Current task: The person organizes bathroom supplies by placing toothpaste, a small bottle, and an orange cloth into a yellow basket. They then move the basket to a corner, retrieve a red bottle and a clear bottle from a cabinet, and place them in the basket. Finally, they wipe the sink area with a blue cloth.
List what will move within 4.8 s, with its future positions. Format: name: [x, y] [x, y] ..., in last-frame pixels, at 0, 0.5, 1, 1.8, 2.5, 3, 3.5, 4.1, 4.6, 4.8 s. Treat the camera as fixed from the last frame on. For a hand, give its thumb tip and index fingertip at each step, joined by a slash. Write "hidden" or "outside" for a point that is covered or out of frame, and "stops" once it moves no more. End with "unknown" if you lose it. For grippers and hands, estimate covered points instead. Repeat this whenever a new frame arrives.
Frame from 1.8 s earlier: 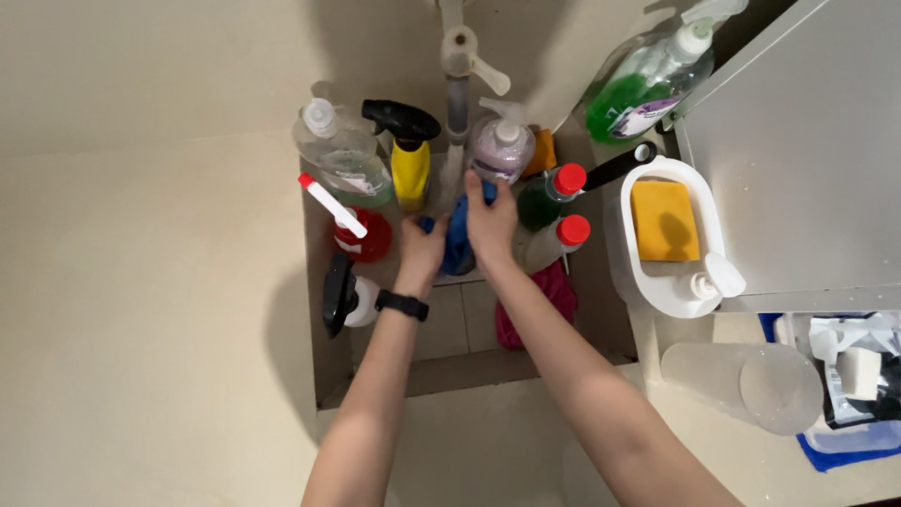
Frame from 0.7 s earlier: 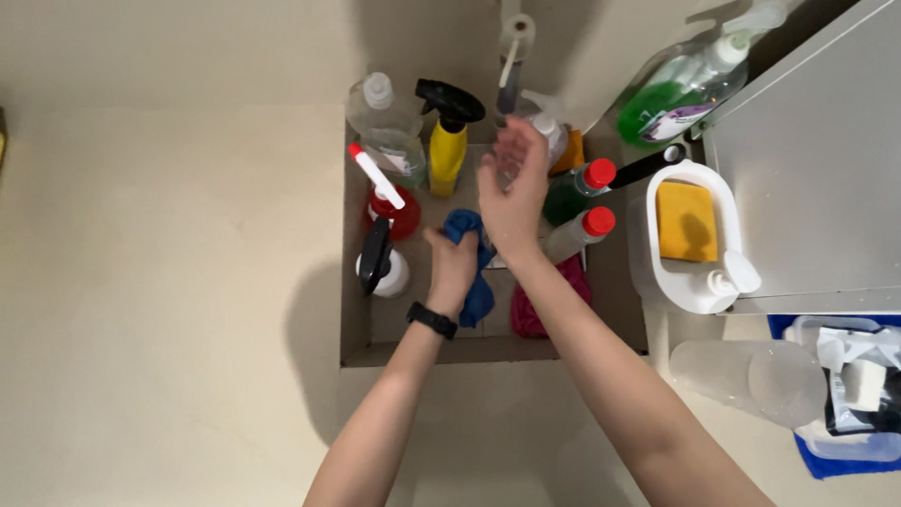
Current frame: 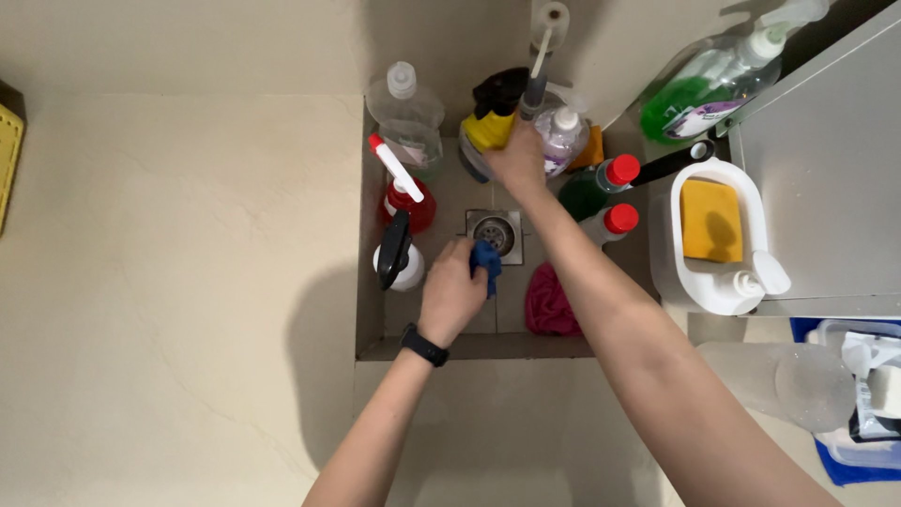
blue cloth: [486, 262] [477, 290] [485, 295] [484, 292] [473, 288] [465, 304] [480, 304] [477, 311] [475, 305] [470, 301]
clear flip-top dish soap bottle: [408, 120] [408, 120] [403, 125] [410, 116] [418, 115] [439, 127] [576, 280] [650, 384] [657, 399] [663, 411]
left hand: [480, 265]/[476, 242] [460, 251]/[470, 253] [488, 283]/[476, 257] [478, 281]/[471, 255] [472, 275]/[463, 284] [440, 259]/[463, 266] [441, 251]/[490, 270] [463, 278]/[483, 279] [454, 273]/[471, 270] [442, 264]/[463, 264]
right hand: [486, 150]/[502, 116] [487, 193]/[505, 200] [403, 94]/[398, 64] [424, 60]/[425, 48] [411, 151]/[445, 105] [425, 160]/[450, 111] [557, 326]/[587, 243] [622, 395]/[593, 319] [627, 399]/[594, 332] [632, 412]/[599, 342]

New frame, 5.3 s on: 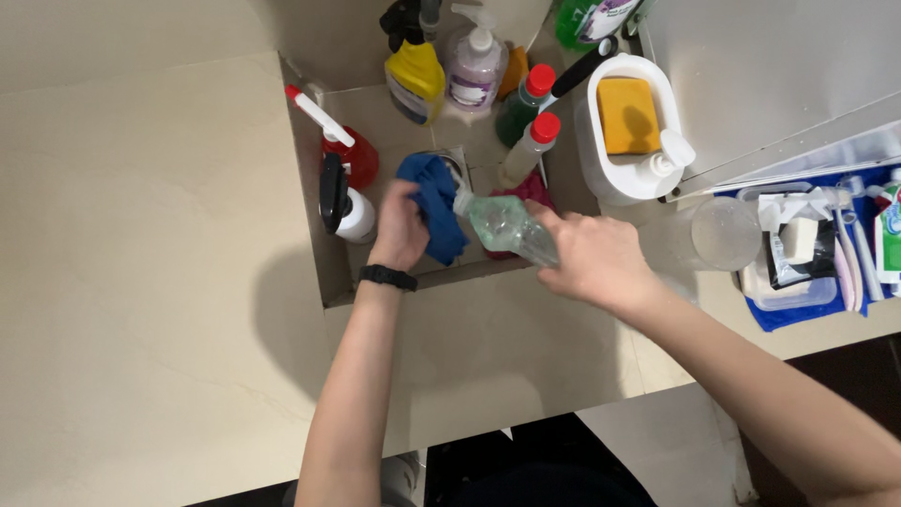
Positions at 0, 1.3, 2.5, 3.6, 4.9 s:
blue cloth: [436, 206] [439, 232] [421, 209] [419, 182] [477, 200]
clear flip-top dish soap bottle: [570, 246] [560, 250] [391, 112] [335, 56] [335, 56]
left hand: [418, 186]/[436, 183] [422, 198]/[431, 205] [424, 197]/[417, 193] [440, 205]/[431, 185] [448, 199]/[438, 195]
right hand: [548, 278]/[534, 206] [546, 269]/[525, 213] [397, 148]/[411, 87] [360, 261]/[382, 235] [501, 184]/[483, 174]

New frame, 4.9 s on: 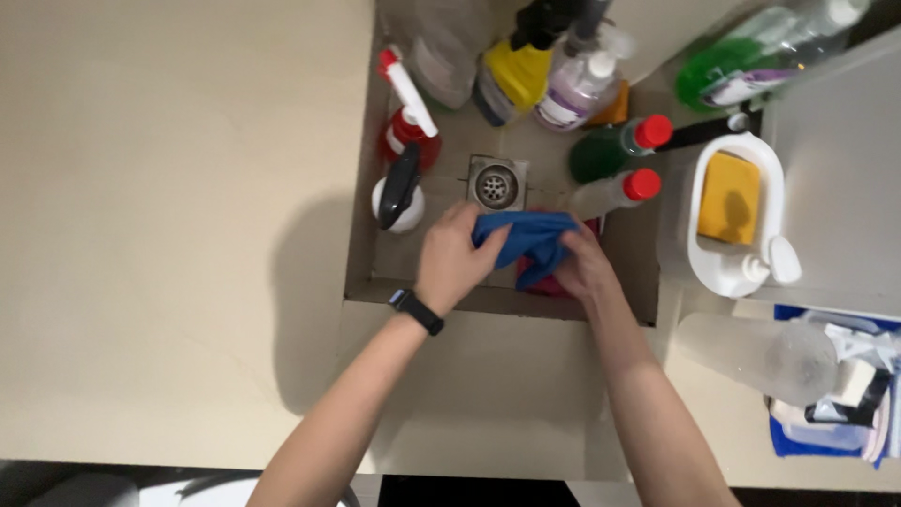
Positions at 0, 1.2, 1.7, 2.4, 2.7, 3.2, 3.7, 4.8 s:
blue cloth: [528, 241] [480, 261] [485, 244] [486, 232] [475, 231] [474, 245] [449, 241] [470, 249]
left hand: [499, 232]/[487, 223] [445, 257]/[432, 255] [470, 200]/[495, 210] [466, 258]/[463, 254] [432, 198]/[464, 204] [451, 204]/[469, 215] [444, 203]/[464, 200] [448, 204]/[463, 211]
right hand: [559, 232]/[540, 213] [507, 270]/[505, 221] [497, 224]/[496, 225] [528, 177]/[524, 181] [510, 199]/[512, 199] [475, 191]/[485, 188] [438, 228]/[449, 230] [466, 193]/[476, 195]

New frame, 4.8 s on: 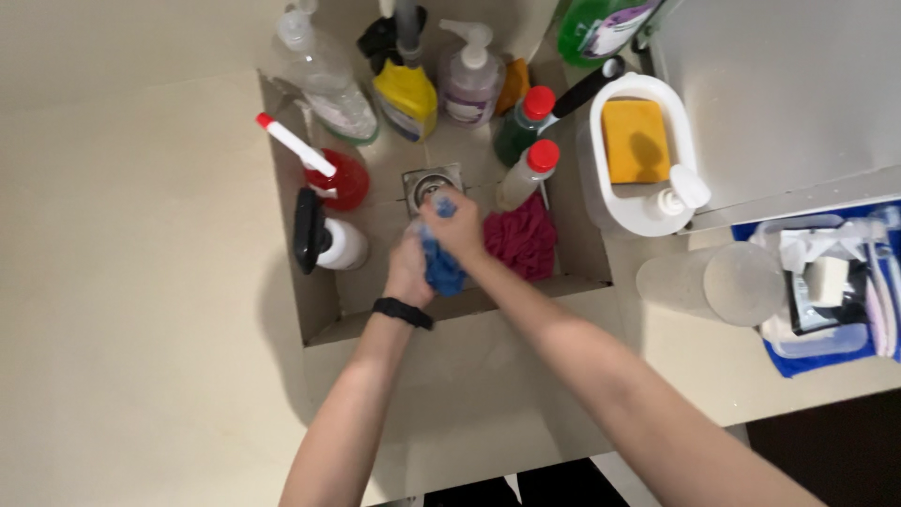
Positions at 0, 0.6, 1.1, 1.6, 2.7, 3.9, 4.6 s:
blue cloth: [443, 258] [426, 250] [447, 239] [446, 253] [428, 254] [428, 262] [420, 257]
left hand: [414, 223]/[431, 225] [403, 232]/[394, 212] [417, 242]/[407, 234] [412, 224]/[432, 223] [376, 237]/[398, 234] [393, 248]/[400, 247] [397, 230]/[418, 231]
right hand: [419, 208]/[430, 206] [441, 273]/[437, 239] [460, 228]/[444, 197] [413, 248]/[422, 246] [462, 250]/[460, 229] [459, 279]/[453, 238] [413, 213]/[422, 215]

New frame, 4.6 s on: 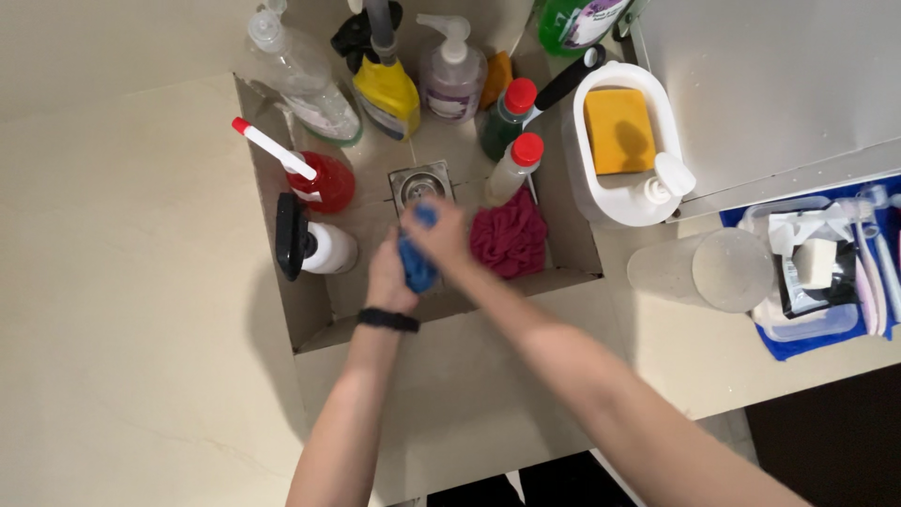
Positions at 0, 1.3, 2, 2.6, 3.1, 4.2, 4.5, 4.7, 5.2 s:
blue cloth: [418, 253] [418, 254] [433, 239] [432, 263] [452, 270] [434, 249] [423, 251] [436, 249] [425, 238]
left hand: [395, 228]/[416, 228] [408, 225]/[425, 228] [431, 241]/[417, 229] [399, 219]/[417, 235] [443, 215]/[452, 230] [412, 227]/[428, 228] [416, 222]/[425, 228] [424, 278]/[405, 262] [377, 226]/[398, 217]
right hand: [409, 210]/[419, 211] [398, 229]/[412, 238] [446, 231]/[429, 187] [434, 222]/[434, 225] [442, 181]/[445, 206] [398, 210]/[402, 223] [425, 185]/[439, 199] [426, 201]/[443, 200] [451, 223]/[447, 206]

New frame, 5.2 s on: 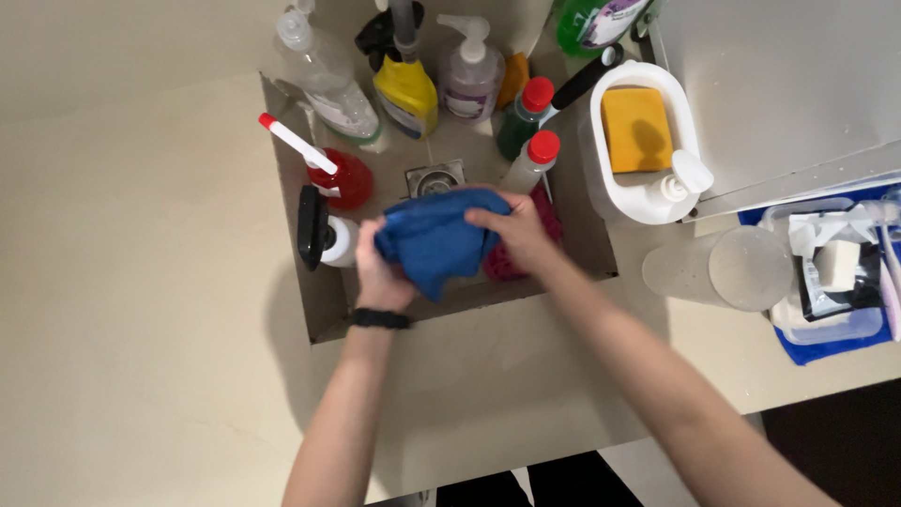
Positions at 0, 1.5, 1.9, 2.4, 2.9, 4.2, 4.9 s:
blue cloth: [438, 238] [438, 250] [433, 249] [409, 246] [428, 244] [444, 263] [436, 249]
left hand: [389, 226]/[410, 218] [431, 252]/[428, 251] [395, 245]/[409, 239] [416, 227]/[430, 230] [370, 211]/[384, 219] [429, 206]/[422, 207] [395, 233]/[401, 230]
right hand: [464, 223]/[460, 206] [431, 195]/[457, 194] [464, 252]/[461, 226] [390, 239]/[415, 247] [437, 228]/[447, 208] [452, 242]/[453, 211] [474, 222]/[473, 219]

